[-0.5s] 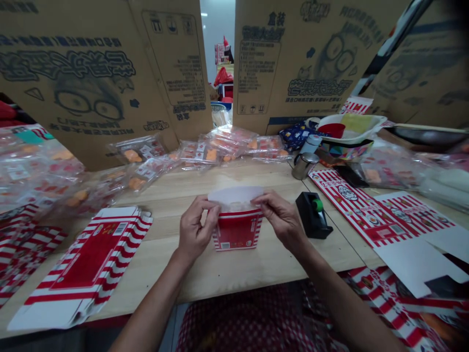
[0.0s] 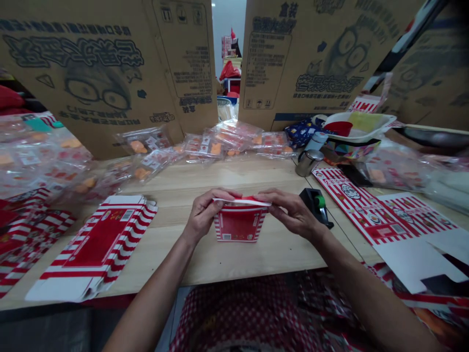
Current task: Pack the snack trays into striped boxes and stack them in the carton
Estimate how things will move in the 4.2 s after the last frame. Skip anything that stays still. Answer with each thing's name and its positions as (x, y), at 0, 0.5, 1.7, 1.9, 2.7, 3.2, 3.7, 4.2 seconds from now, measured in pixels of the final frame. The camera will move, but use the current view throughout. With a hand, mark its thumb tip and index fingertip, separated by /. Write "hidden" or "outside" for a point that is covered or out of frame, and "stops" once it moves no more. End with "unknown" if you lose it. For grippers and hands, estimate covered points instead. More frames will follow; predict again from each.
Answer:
small red striped snack box: (240, 219) (240, 220) (237, 224) (236, 225) (239, 233) (242, 242) (246, 259) (256, 226)
left hand: (222, 203)/(232, 202) (239, 210)/(233, 193) (243, 203)/(241, 193) (232, 200)/(233, 195) (225, 209)/(224, 196) (227, 221)/(233, 220) (257, 244)/(256, 228) (265, 242)/(246, 226)
right hand: (267, 209)/(252, 199) (257, 210)/(245, 199) (252, 199)/(249, 207) (253, 208)/(232, 194) (261, 213)/(245, 208) (272, 229)/(250, 219) (273, 238)/(264, 233) (283, 244)/(269, 242)

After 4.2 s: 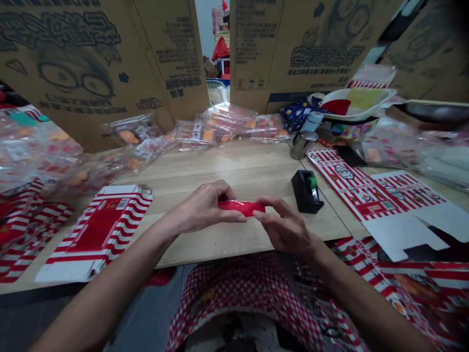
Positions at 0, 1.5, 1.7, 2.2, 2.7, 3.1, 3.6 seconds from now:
small red striped snack box: (241, 207) (221, 201) (221, 206) (235, 211) (247, 217) (247, 217) (241, 214)
left hand: (248, 221)/(233, 208) (224, 231)/(230, 226) (223, 254)/(231, 242) (229, 196)/(234, 188) (241, 204)/(243, 198) (241, 204)/(243, 198) (238, 201)/(243, 196)
right hand: (267, 223)/(252, 221) (244, 229)/(230, 225) (243, 241)/(229, 235) (256, 198)/(243, 185) (320, 194)/(318, 189) (312, 189)/(309, 191) (302, 199)/(302, 199)

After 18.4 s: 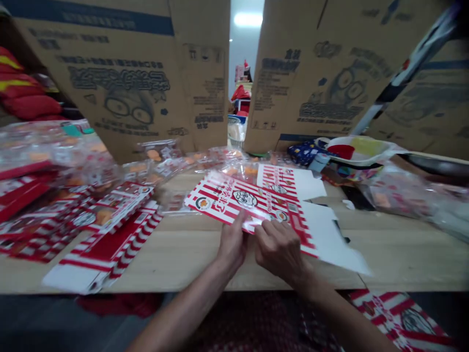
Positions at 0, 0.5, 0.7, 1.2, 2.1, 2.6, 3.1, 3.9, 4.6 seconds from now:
large flat red-and-white striped box: (271, 207) (216, 224) (219, 211) (254, 210) (237, 213) (240, 215) (229, 199) (196, 149) (206, 172)
left hand: (246, 210)/(247, 206) (194, 215)/(193, 203) (194, 202)/(191, 191) (236, 230)/(246, 225) (219, 227)/(219, 230) (268, 244)/(275, 228) unknown
right hand: (263, 240)/(258, 244) (277, 208)/(262, 188) (277, 207)/(266, 182) unknown

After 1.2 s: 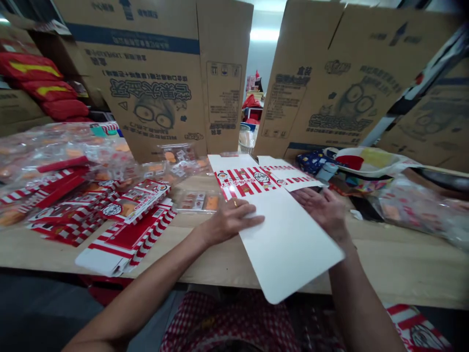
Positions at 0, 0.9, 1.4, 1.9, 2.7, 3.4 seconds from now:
large flat red-and-white striped box: (267, 205) (247, 212) (251, 213) (244, 197) (224, 150) (230, 169)
left hand: (249, 224)/(258, 220) (229, 225)/(229, 228) (277, 241)/(284, 227) unknown

